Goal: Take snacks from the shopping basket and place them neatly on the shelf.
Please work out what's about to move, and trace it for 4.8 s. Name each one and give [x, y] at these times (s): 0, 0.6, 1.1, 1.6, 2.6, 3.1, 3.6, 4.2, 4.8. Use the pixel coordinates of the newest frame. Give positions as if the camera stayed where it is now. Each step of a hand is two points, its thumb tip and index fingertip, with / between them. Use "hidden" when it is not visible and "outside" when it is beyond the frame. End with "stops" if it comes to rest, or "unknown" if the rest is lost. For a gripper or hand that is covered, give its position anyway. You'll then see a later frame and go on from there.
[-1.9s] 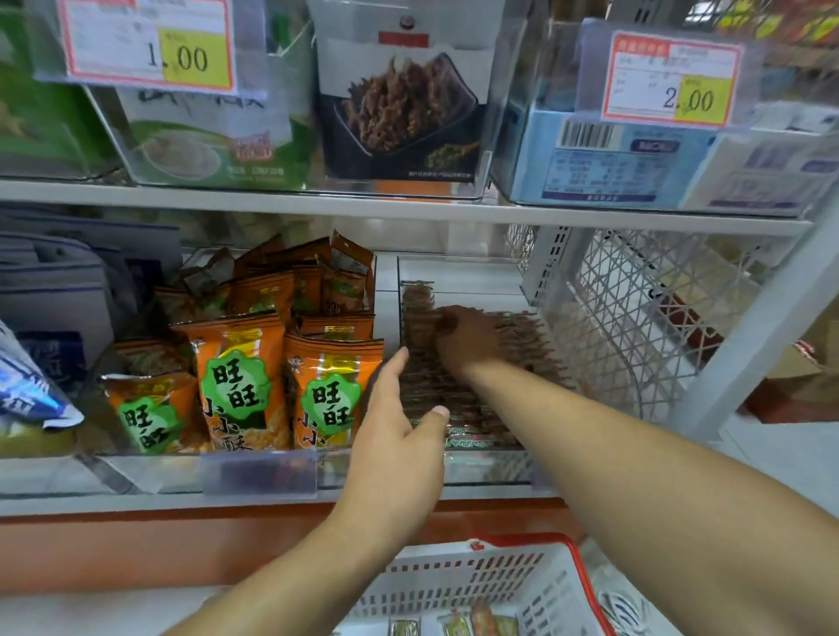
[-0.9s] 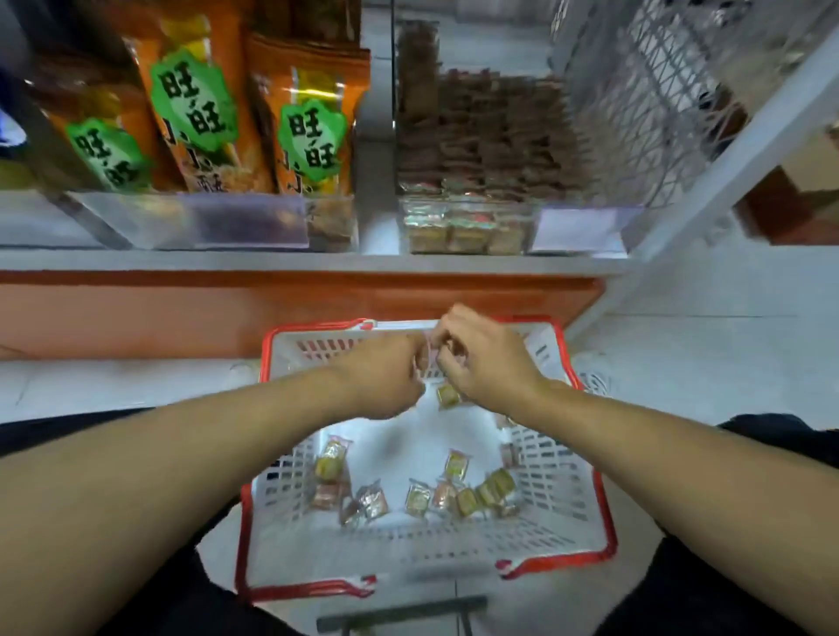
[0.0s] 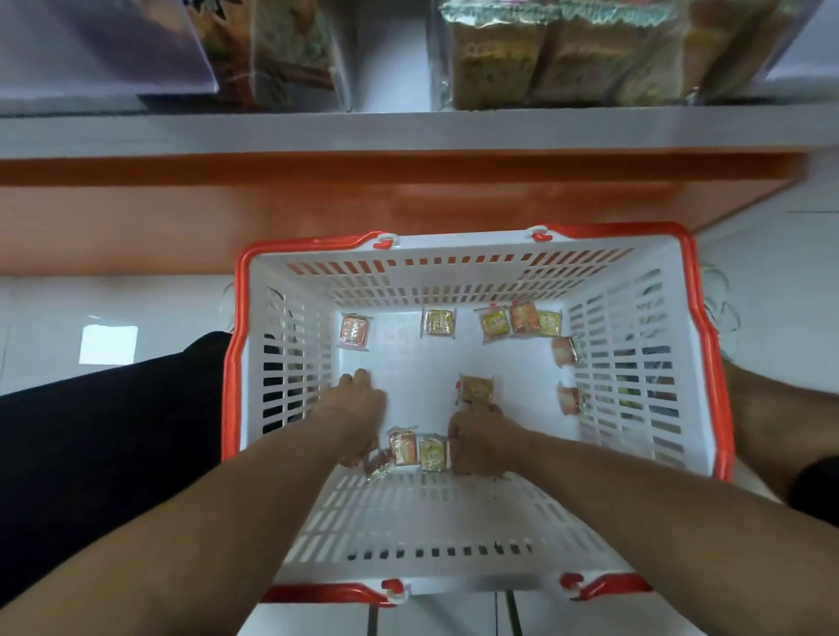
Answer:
bunch of orange wrapped snacks: [472, 456] [477, 462] [504, 467] [499, 475] hidden hidden hidden hidden hidden
bunch of yellow-label wrapped snacks: [357, 449] [379, 448] [386, 444] [390, 427] hidden hidden hidden hidden hidden
left hand: [355, 459]/[368, 410] [384, 453]/[402, 413] [384, 445]/[394, 429] [413, 399]/[399, 411] unknown
right hand: [455, 466]/[455, 438] [456, 455]/[461, 454] [471, 473]/[480, 463] [491, 487]/[485, 478] unknown

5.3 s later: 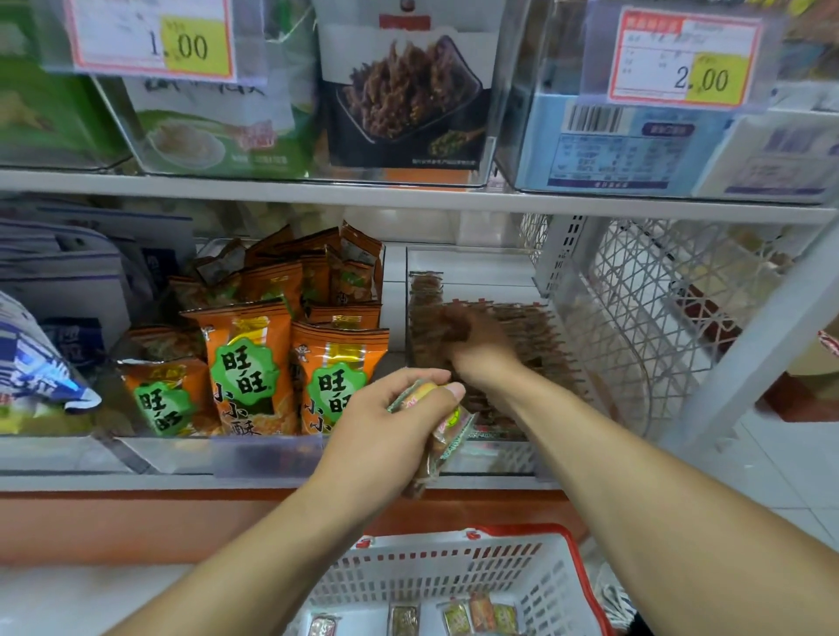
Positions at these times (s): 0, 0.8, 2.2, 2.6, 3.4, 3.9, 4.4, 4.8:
bunch of yellow-label wrapped snacks: [437, 426] [438, 422] [470, 393] [466, 392] [456, 391] [467, 373] [466, 449] [477, 368]
left hand: [457, 382]/[459, 375] [456, 371]/[453, 363] [443, 372]/[447, 371] [435, 365]/[444, 367] [406, 379]/[415, 354] [425, 372]/[431, 341] [444, 441]/[468, 434] [402, 360]/[397, 346]
right hand: [443, 350]/[423, 334] [446, 325]/[459, 291] [508, 387]/[497, 371] [484, 386]/[455, 375] [476, 399]/[451, 376] [494, 394]/[471, 354] [492, 462]/[468, 421] [518, 380]/[478, 351]

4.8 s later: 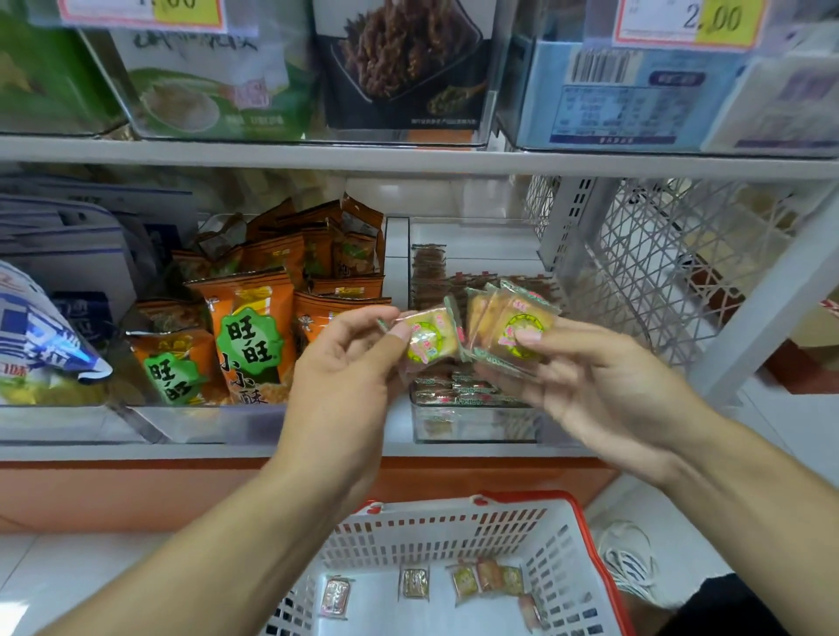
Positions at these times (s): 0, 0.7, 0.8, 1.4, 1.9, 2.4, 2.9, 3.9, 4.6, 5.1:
bunch of yellow-label wrapped snacks: [478, 333] [469, 326] [481, 304] [465, 271] [452, 267] [463, 271] stops
left hand: [404, 326]/[398, 313] [419, 305]/[427, 303] [437, 308]/[445, 288] [465, 355]/[457, 300] [444, 367]/[468, 315] [459, 392]/[485, 353] outside/[418, 624] outside outside outside
right hand: [519, 343]/[480, 316] [474, 338]/[443, 315] [483, 316]/[461, 298] [454, 284]/[464, 261] [461, 276]/[462, 244] [470, 277]/[490, 237] [472, 504]/[459, 510] outside outside/[445, 625] outside

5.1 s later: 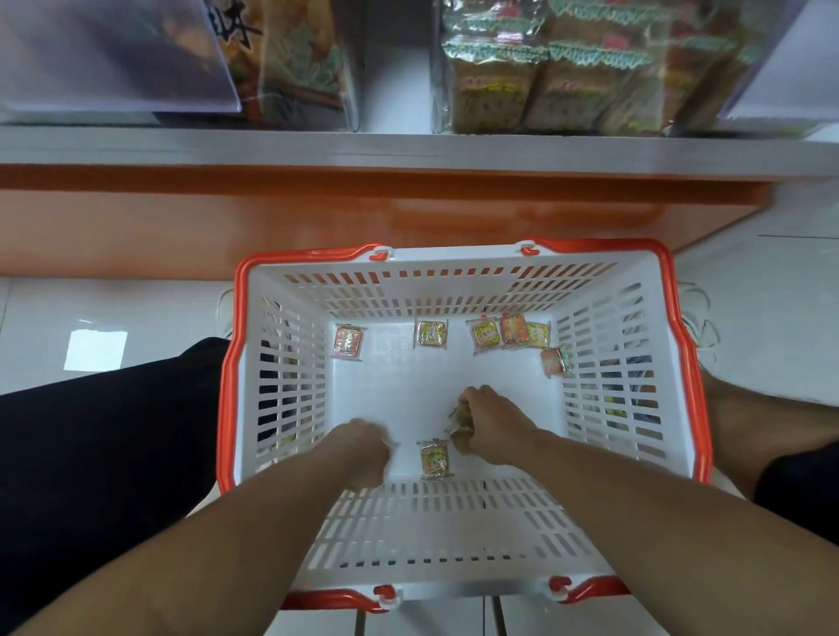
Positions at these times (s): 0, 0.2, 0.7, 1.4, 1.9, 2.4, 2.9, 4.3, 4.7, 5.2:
handful of yellow wrapped snacks: [461, 420] [462, 400] hidden hidden hidden hidden hidden hidden hidden outside
left hand: [365, 469]/[367, 472] [378, 467]/[378, 473] [560, 164]/[548, 111] unknown
right hand: [457, 435]/[460, 411] [456, 422]/[454, 397] [665, 216]/outside unknown

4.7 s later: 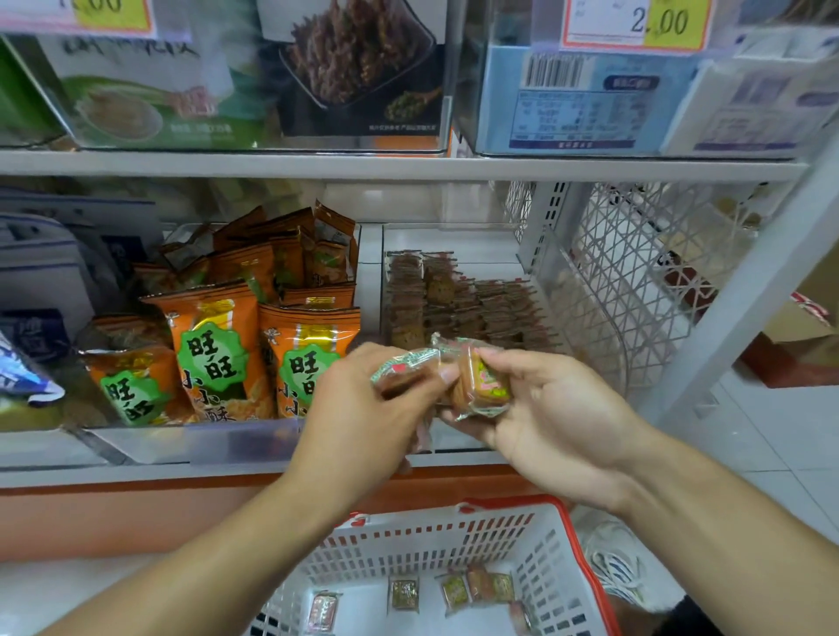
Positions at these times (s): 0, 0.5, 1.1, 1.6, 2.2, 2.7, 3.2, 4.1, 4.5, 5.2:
handful of yellow wrapped snacks: [477, 379] [474, 309] [452, 287] [440, 291] stops
handful of orange wrapped snacks: [409, 383] [403, 368] [398, 362] [394, 365] [380, 357] [407, 338] [421, 343] [440, 374] [449, 339] [481, 311]
left hand: [446, 366]/[438, 371] [415, 325]/[417, 355] [406, 317]/[408, 349] [399, 312]/[402, 342] [371, 300]/[399, 321] [401, 341]/[409, 323] [414, 336]/[428, 325] [423, 393]/[437, 342] [406, 347]/[426, 309] [429, 372]/[437, 300]
right hand: [479, 356]/[428, 353] [461, 335]/[460, 297] [463, 305]/[475, 262] [435, 310]/[428, 267] [380, 401]/[400, 340] [461, 360]/[482, 336] [449, 375]/[456, 329] [451, 401]/[424, 351] [483, 351]/[458, 331] [482, 316]/[468, 308]

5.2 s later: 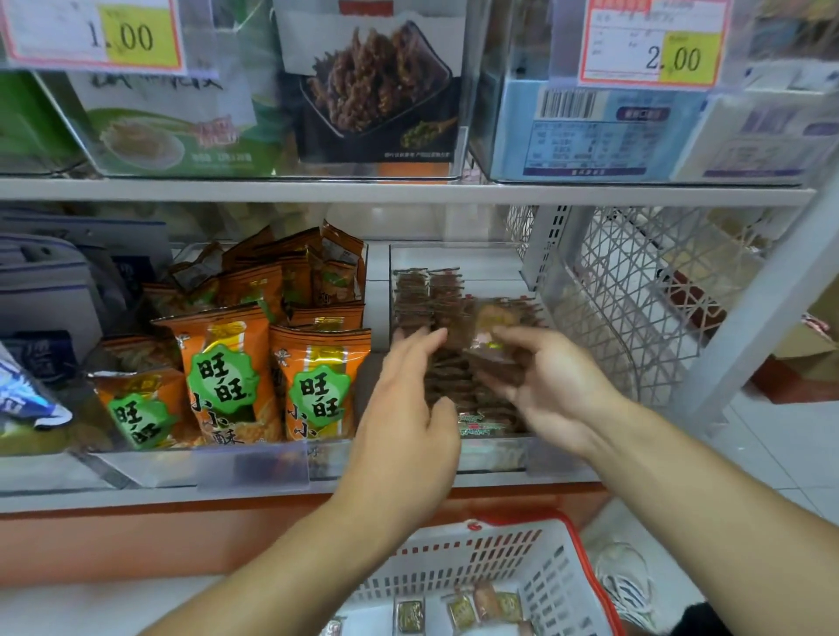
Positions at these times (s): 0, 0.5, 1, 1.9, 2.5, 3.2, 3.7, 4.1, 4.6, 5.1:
handful of orange wrapped snacks: [490, 330] [462, 337] [458, 342] stops
single small wrapped snack: hidden hidden hidden hidden [496, 304] [474, 289] stops
left hand: [440, 393]/[448, 321] [435, 407]/[422, 327] [434, 410]/[426, 330] [443, 410]/[431, 332] [496, 412]/[480, 352] [523, 403]/[474, 364] [523, 404]/[470, 366] [528, 405]/[470, 368] [536, 431]/[478, 359] outside/[401, 620]
right hand: [492, 336]/[477, 328] [455, 340]/[463, 306] [451, 366]/[466, 301] [445, 358]/[447, 306] [485, 311]/[505, 291] [485, 298]/[477, 280] [471, 299]/[461, 310] [461, 303]/[454, 295] [497, 300]/[474, 302] [489, 597]/[477, 585]

